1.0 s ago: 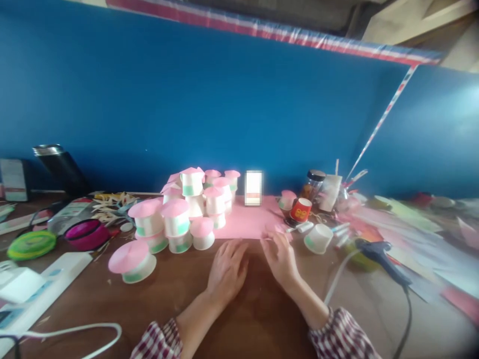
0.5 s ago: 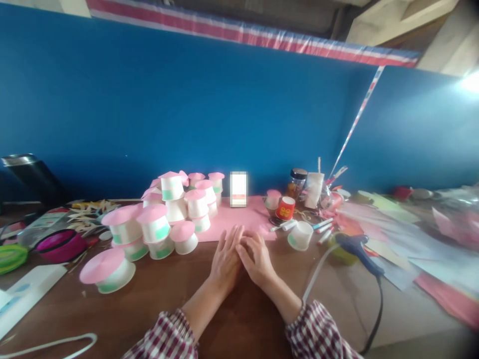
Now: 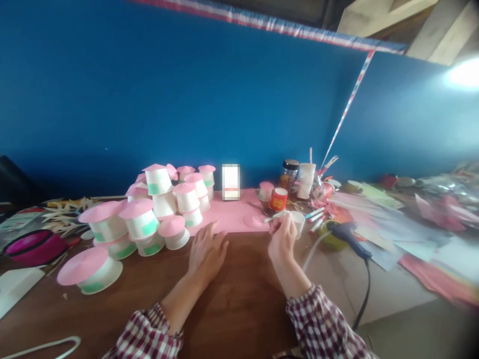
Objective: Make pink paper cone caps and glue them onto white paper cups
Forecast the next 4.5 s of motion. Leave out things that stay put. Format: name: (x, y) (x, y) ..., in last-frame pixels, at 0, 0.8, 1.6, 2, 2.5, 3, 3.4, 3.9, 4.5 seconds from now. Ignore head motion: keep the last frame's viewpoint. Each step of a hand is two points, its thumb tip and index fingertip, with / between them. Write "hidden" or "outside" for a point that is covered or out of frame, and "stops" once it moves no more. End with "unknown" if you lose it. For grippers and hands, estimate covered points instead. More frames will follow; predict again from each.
white paper cup with green print: (297, 223) (297, 223) (257, 234) (248, 241) (286, 223) (290, 228) stops
white paper cup with green print: hidden hidden hidden (236, 248) (239, 241) (237, 236) (243, 241) (239, 249) (239, 249)
left hand: (223, 240)/(225, 233) (231, 247)/(234, 241) (234, 238)/(246, 244) (229, 235)/(238, 238) (227, 231)/(231, 238) (226, 233)/(228, 237) (228, 236)/(230, 241) stops
right hand: (288, 212)/(281, 226) (243, 233)/(242, 224) (265, 236)/(267, 216) (251, 249)/(254, 227) (289, 226)/(294, 210) (283, 229)/(292, 206) (243, 250)/(246, 228) (253, 263)/(254, 240) (248, 323)/(250, 336)

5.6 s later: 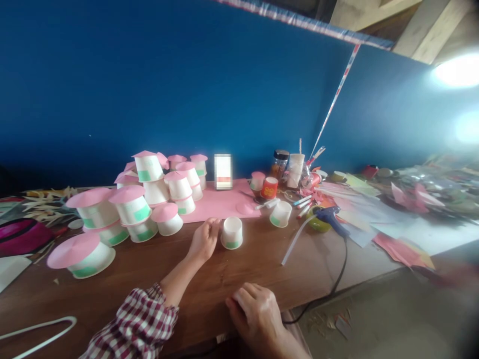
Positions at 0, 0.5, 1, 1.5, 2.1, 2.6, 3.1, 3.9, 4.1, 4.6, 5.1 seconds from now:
pink paper circle: (245, 207) (245, 207) (245, 207) (245, 208) (225, 201) (212, 204) (210, 208) (208, 210) (206, 207) (211, 205) (215, 206)
small dark-handled scissors: (254, 198) (254, 198) (254, 198) (254, 198) (254, 198) (254, 198) (253, 197) (249, 188) (249, 191) (238, 205) (234, 207)
left hand: (220, 220)/(222, 228) (220, 220)/(221, 227) (216, 219)/(221, 222) (217, 218)/(220, 220) (205, 208)/(209, 204) (204, 209)/(206, 211) (206, 211)/(205, 212) (204, 211)/(203, 213) (206, 205)/(204, 206) (210, 203)/(207, 203) (212, 204)/(210, 204)
right hand: (233, 298)/(238, 310) (232, 304)/(239, 314) (248, 206)/(247, 200) (244, 210)/(240, 203) (227, 199)/(221, 194) (220, 200)/(214, 192) (250, 202)/(253, 199) (250, 192)/(250, 186) (246, 193)/(247, 189) (236, 210)/(234, 202) (234, 214)/(230, 208)

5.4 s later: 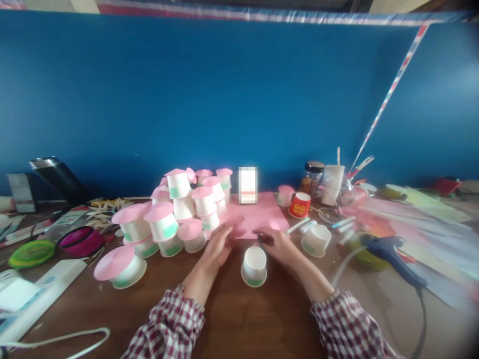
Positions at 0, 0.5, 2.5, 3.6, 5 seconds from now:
right hand: (257, 241)/(253, 231) (253, 242)/(250, 234) (253, 243)/(250, 237) stops

